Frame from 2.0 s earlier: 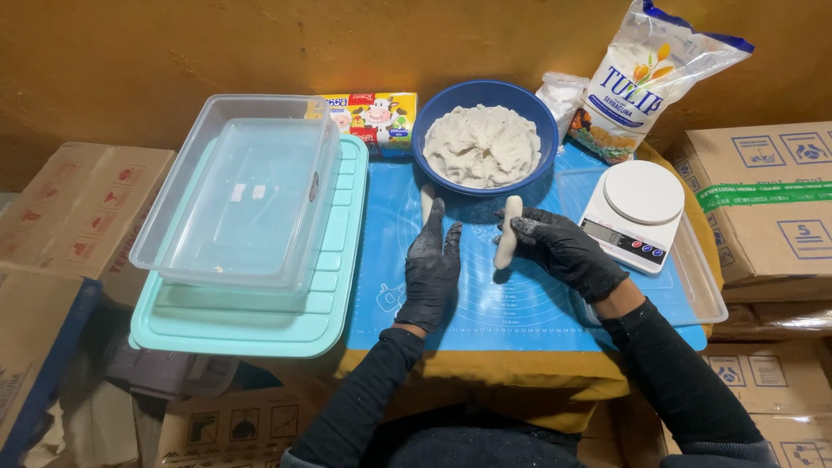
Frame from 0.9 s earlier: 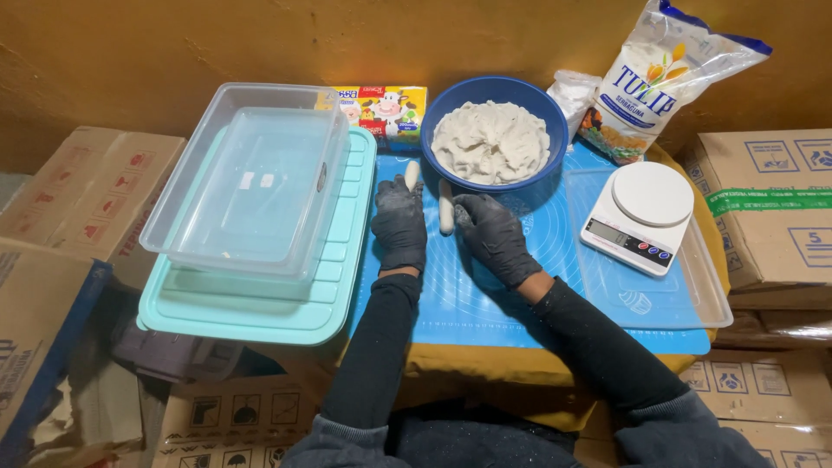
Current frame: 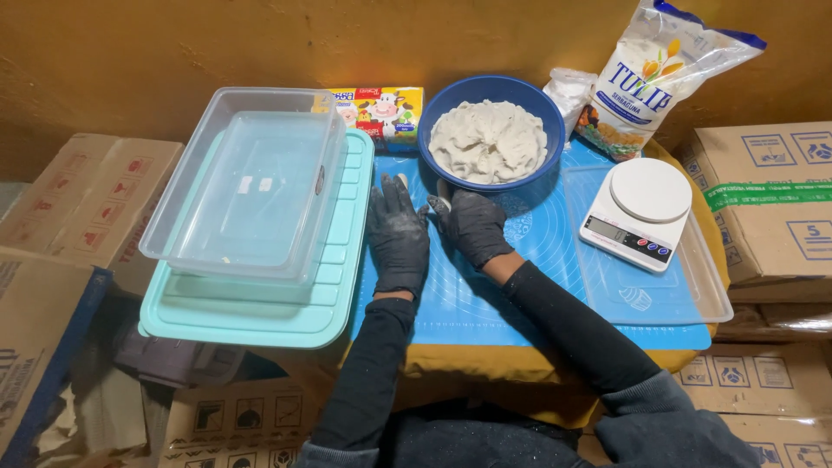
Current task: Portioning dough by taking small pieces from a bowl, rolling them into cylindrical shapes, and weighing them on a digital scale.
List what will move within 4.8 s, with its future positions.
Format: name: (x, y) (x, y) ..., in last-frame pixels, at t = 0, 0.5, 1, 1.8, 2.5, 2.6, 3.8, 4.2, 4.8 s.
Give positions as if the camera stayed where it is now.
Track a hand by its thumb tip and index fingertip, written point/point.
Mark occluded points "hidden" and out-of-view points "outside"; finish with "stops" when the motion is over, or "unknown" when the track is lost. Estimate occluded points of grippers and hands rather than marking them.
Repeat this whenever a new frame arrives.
white dough log: (443, 203) (436, 200) (489, 235) (494, 217) (498, 221) (497, 220) (489, 221) (489, 220) (498, 224)
left hand: (426, 205)/(398, 179) (460, 280)/(421, 246) (480, 269)/(465, 222) (496, 253)/(498, 211) (501, 245)/(497, 222) (503, 246)/(498, 219) (445, 197)/(454, 183) (452, 202)/(455, 186) (493, 239)/(491, 226)
right hand: (440, 209)/(462, 208) (427, 205)/(447, 198) (499, 245)/(489, 223) (521, 240)/(504, 212) (502, 249)/(504, 228) (501, 247)/(502, 225) (457, 290)/(488, 219) (476, 263)/(490, 209) (509, 244)/(512, 229)

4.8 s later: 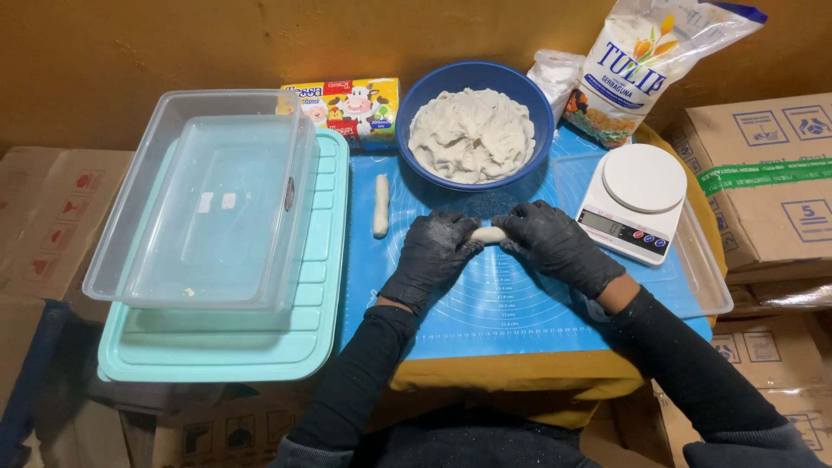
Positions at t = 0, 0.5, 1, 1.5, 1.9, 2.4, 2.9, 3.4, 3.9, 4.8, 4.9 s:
white dough log: (490, 235) (490, 216) (492, 216) (488, 220) (491, 221) (494, 226) (496, 226) (497, 226) (493, 222) stops
left hand: (483, 243)/(480, 228) (474, 224)/(474, 210) (463, 207)/(465, 194) (453, 194)/(454, 194) (449, 194)/(452, 194) (461, 198)/(461, 195) (464, 202)/(467, 198) (472, 204)/(472, 195) (499, 236)/(490, 206) (493, 233)/(488, 214) (495, 233)/(483, 207)
right hand: (500, 246)/(502, 229) (506, 224)/(503, 211) (528, 216)/(520, 192) (467, 264)/(487, 203) (461, 267)/(492, 206) (461, 282)/(490, 219) (461, 283)/(488, 219) (460, 279)/(490, 223) (500, 243)/(501, 210) (507, 231)/(508, 214) (515, 230)/(511, 207)

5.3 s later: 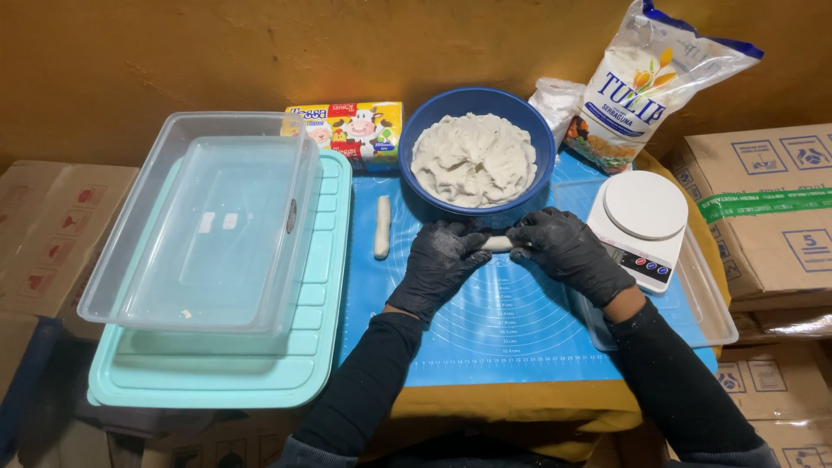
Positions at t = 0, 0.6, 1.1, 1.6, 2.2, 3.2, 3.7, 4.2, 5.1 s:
left hand: (495, 255)/(489, 240) (504, 261)/(484, 234) (463, 224)/(465, 222) (467, 223)/(467, 220) (465, 223)/(470, 217) (458, 221)/(460, 225) (464, 226)/(466, 226) (491, 257)/(484, 238) (513, 253)/(498, 225)
right hand: (515, 253)/(511, 240) (530, 251)/(526, 228) (546, 234)/(537, 207) (525, 241)/(519, 219) (537, 240)/(531, 219) (457, 299)/(480, 232) (519, 247)/(508, 220) (502, 260)/(499, 238) (499, 249)/(495, 208)

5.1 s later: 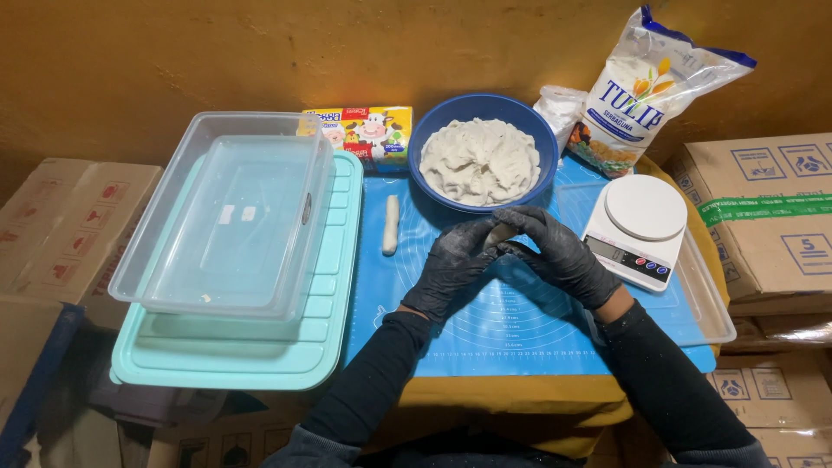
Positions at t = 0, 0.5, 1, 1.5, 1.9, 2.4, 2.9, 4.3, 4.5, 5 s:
white dough log: (501, 233) (415, 221) (410, 212) (410, 226) (408, 224) (408, 224) (408, 224) (405, 237) stops
left hand: (515, 245)/(501, 219) (433, 226)/(412, 214) (425, 213)/(401, 200) (438, 234)/(391, 205) (412, 243)/(381, 212) (425, 245)/(379, 212) (417, 240)/(384, 210) (388, 246)/(373, 237) (384, 244)/(369, 235) (385, 258)/(367, 237)
right hand: (502, 243)/(499, 203) (505, 232)/(508, 194) (509, 231)/(504, 198) (505, 239)/(497, 215) (496, 244)/(487, 226) (488, 252)/(479, 236) (472, 260)/(463, 242) (391, 210)/(398, 213) (390, 206)/(394, 205) (375, 216)/(372, 201)

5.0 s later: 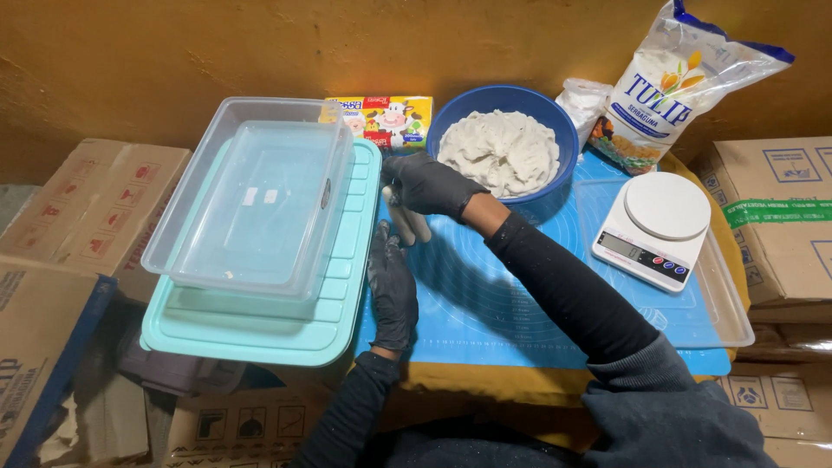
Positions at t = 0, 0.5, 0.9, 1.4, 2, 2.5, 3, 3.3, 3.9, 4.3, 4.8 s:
white dough log: (399, 218) (403, 257) (407, 255) (406, 253) (404, 250) (404, 250) (403, 247) (397, 247) stops
white dough log: (415, 218) (418, 262) (420, 260) (423, 256) (420, 254) (419, 254) (419, 249) (413, 249) stops
left hand: (397, 242)/(380, 221) (400, 283)/(390, 260) (404, 268)/(387, 246) (430, 255)/(423, 224) (418, 255)/(407, 226) (417, 269)/(408, 234) (459, 256)/(442, 220) (446, 255)/(431, 219) (511, 248)/(500, 202) (513, 227)/(510, 181) (493, 212)/(495, 189)
right hand: (389, 201)/(386, 186) (399, 239)/(400, 224) (408, 230)/(398, 212) (417, 312)/(427, 215) (410, 295)/(422, 219) (413, 296)/(416, 220) (483, 241)/(480, 229) (480, 237)/(485, 232) (506, 212)/(520, 207) (532, 185)/(527, 157) (509, 172)/(526, 136)

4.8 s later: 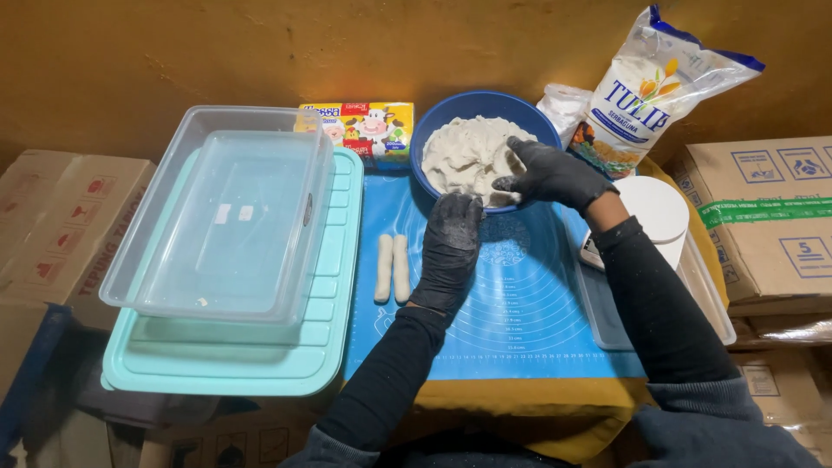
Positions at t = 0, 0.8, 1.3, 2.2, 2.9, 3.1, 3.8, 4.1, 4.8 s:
small lump of dough: hidden (508, 166) (516, 167) (597, 132) (504, 156) (493, 165) (499, 178) (496, 177) (487, 175)
left hand: (480, 221)/(481, 199) (479, 219)/(477, 216) (476, 221)/(479, 215) (481, 195)/(466, 196) (488, 159)/(479, 150) (491, 165)/(483, 156) (494, 180)/(482, 162) (495, 177)/(487, 163) (487, 183)/(469, 151)
right hand: (495, 181)/(509, 144) (491, 186)/(501, 156) (510, 168)/(517, 147) (609, 128)/(624, 100) (514, 169)/(531, 149) (506, 173)/(512, 155) (525, 182)/(527, 164) (534, 170)/(535, 163) (510, 173)/(512, 151)

